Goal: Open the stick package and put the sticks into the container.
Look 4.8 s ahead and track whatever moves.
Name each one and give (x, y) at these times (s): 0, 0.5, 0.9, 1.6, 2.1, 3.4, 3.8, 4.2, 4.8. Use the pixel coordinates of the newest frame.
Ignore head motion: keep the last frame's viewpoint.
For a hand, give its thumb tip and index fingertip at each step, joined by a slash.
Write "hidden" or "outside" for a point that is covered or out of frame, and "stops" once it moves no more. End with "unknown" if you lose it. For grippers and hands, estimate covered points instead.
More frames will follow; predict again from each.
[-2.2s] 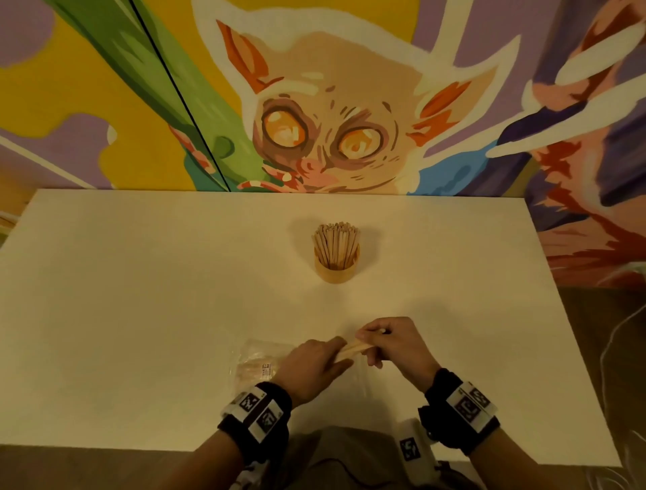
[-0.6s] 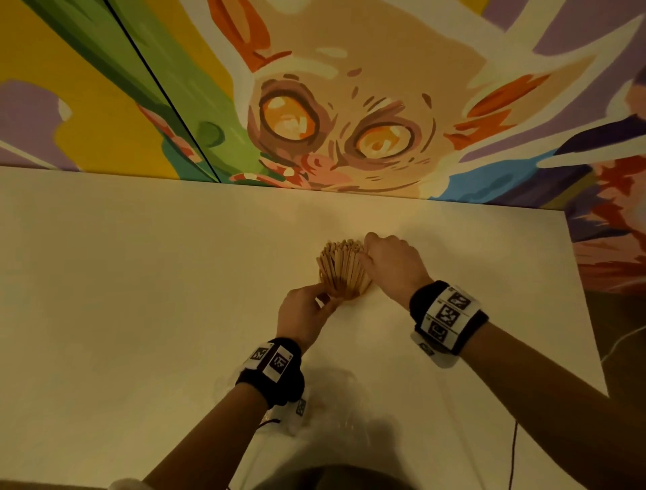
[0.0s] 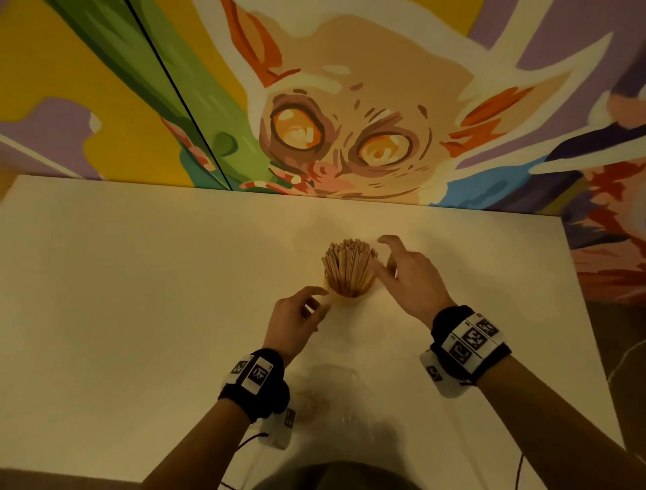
clear plastic package: (323, 396) (295, 406) (314, 405) (325, 387) (336, 376) (353, 385) (355, 385) (360, 393) (347, 375)
left hand: (328, 304)/(329, 294) (245, 398)/(213, 385) (264, 386)/(253, 400) (279, 355)/(287, 354) (286, 348)/(285, 344) (328, 364)/(320, 343) (331, 368)/(325, 345) (323, 361)/(322, 356) (284, 349)/(289, 352)
right hand: (372, 259)/(378, 242) (363, 416)/(359, 411) (365, 393)/(359, 405) (374, 374)/(359, 350) (393, 354)/(380, 348) (385, 378)/(371, 377) (379, 374)/(372, 369) (393, 381)/(381, 380) (420, 362)/(409, 360)

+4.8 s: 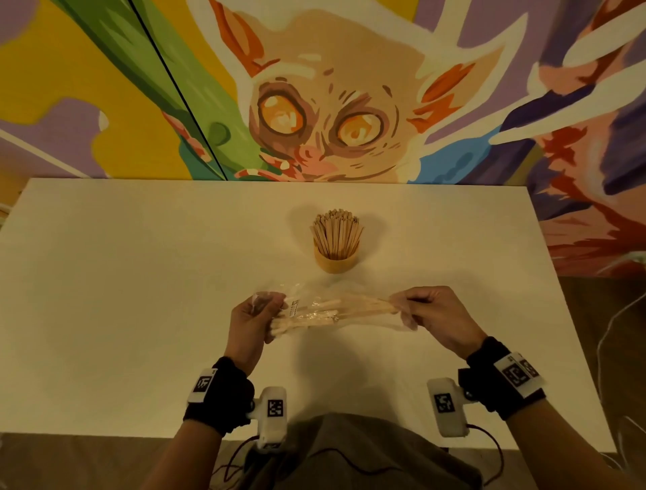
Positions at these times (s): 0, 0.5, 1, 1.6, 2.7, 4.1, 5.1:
clear plastic package: (333, 309) (299, 313) (298, 332) (259, 315) (259, 315) (259, 315) (286, 328)
bunch of wooden sticks: (368, 306) (389, 304) (374, 313) (343, 335) (341, 238) (333, 231) hidden
bunch of wooden sticks: (303, 320) (260, 334) (275, 342) (252, 340) hidden hidden (283, 337)
left hand: (280, 300)/(283, 301) (239, 324)/(246, 322) (236, 325)/(224, 321) (340, 337)/(329, 336) (337, 245)/(337, 238) (319, 251)/(316, 240) (242, 338)/(225, 334)
right hand: (397, 301)/(388, 301) (424, 307)/(416, 304) (410, 314)/(402, 313) (360, 328)/(352, 332) (359, 226)/(357, 229) (332, 225)/(333, 217) (330, 344)/(326, 341)

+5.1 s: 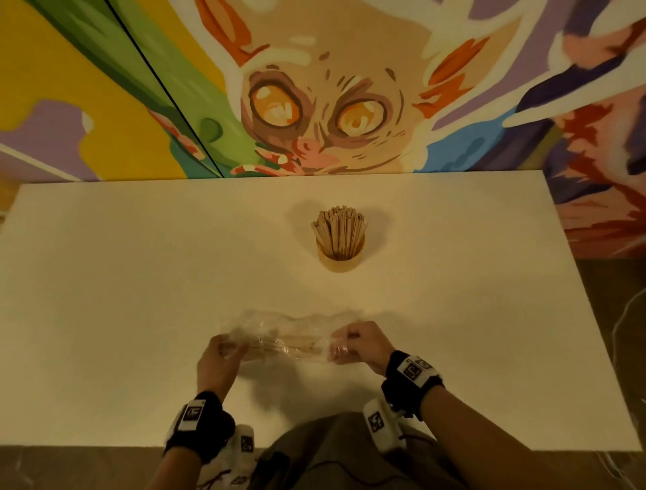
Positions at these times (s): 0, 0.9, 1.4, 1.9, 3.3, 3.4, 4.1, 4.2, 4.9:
clear plastic package: (291, 335) (330, 339) (325, 334) (332, 331) (337, 312) (337, 311) (340, 310) (341, 312) (327, 300)
bunch of wooden sticks: (288, 346) (320, 355) (320, 350) (332, 342) (342, 326) (343, 323) (354, 321) (357, 323) (388, 309)
left hand: (247, 344)/(229, 339) (296, 335)/(298, 330) (304, 339)/(304, 334) (310, 334)/(312, 328) (311, 307)/(313, 316) (311, 303)/(315, 311) (307, 296)/(320, 300) (310, 299)/(325, 302) (269, 282)/(288, 290)
right hand: (338, 347)/(334, 345) (360, 325)/(350, 305) (365, 315)/(362, 296) (373, 319)/(372, 307) (376, 302)/(371, 305) (376, 300)/(370, 304) (370, 306)/(365, 303) (368, 307)/(365, 305) (411, 295)/(403, 296)

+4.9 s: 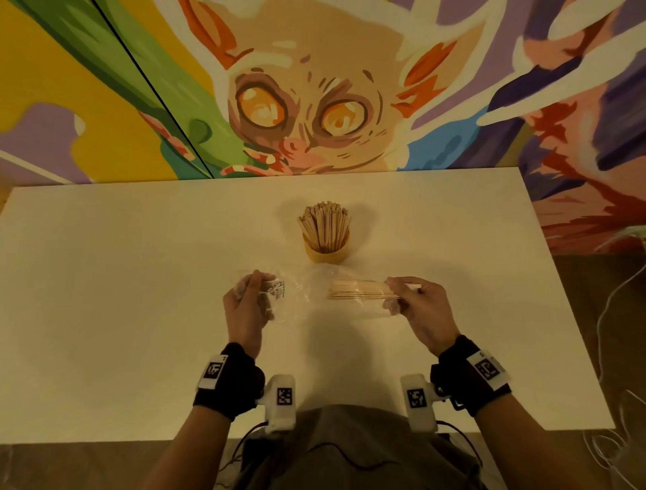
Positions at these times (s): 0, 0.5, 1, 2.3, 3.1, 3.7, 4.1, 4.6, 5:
clear plastic package: (313, 291) (294, 318) (264, 323) stops
bunch of wooden sticks: (365, 290) (401, 307) (361, 321) (344, 316) (350, 284) (350, 226) (315, 222) hidden hidden
left hand: (256, 272)/(274, 280) (233, 315)/(211, 314) (361, 340)/(354, 292) (352, 335)/(336, 322) (347, 300)/(339, 312) (317, 243)/(317, 246) (341, 248)/(301, 215) (342, 250)/(312, 216) (342, 250)/(308, 217)
right hand: (391, 282)/(384, 284) (422, 298)/(418, 301) (362, 311)/(359, 316) (334, 323)/(346, 335) (347, 255)/(346, 276) (356, 198)/(362, 215) (311, 224)/(328, 236) (310, 213)/(310, 196) (309, 213)/(314, 196)

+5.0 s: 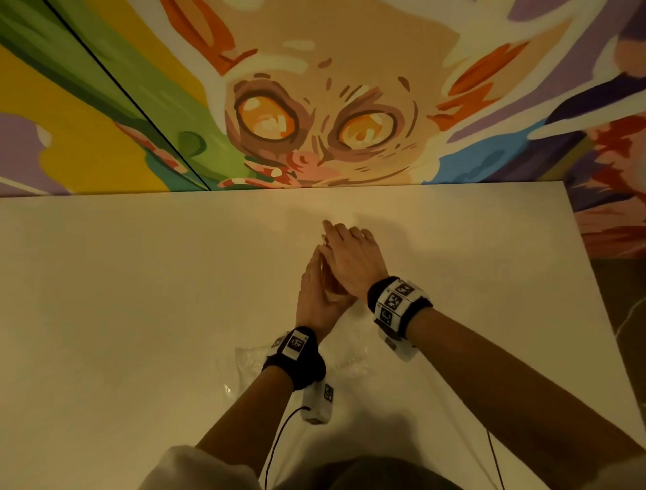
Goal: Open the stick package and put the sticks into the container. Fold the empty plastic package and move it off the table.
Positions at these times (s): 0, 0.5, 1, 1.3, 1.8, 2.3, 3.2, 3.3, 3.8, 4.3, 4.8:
clear plastic package: (264, 364) (264, 364) (318, 360) (330, 365) (341, 387) (413, 461) (376, 484) (375, 471) (327, 409) (268, 327) (274, 316)
left hand: (363, 291)/(321, 247) (267, 312)/(249, 290) (244, 354)/(248, 363) (223, 354)/(232, 379) (225, 381)/(225, 376) (427, 489)/(439, 476) (366, 447)/(364, 442) (355, 430)/(358, 425) (317, 408)/(292, 364) (242, 321)/(214, 306) (286, 317)/(283, 287)
right hand: (324, 245)/(329, 223) (395, 281)/(391, 283) (378, 350)/(363, 348) (425, 345)/(405, 359) (449, 346)/(432, 335) (451, 377)/(434, 358) (413, 463)/outside (403, 459)/(397, 462) (362, 472)/(355, 450) (430, 417)/(427, 426) (438, 377)/(429, 430)

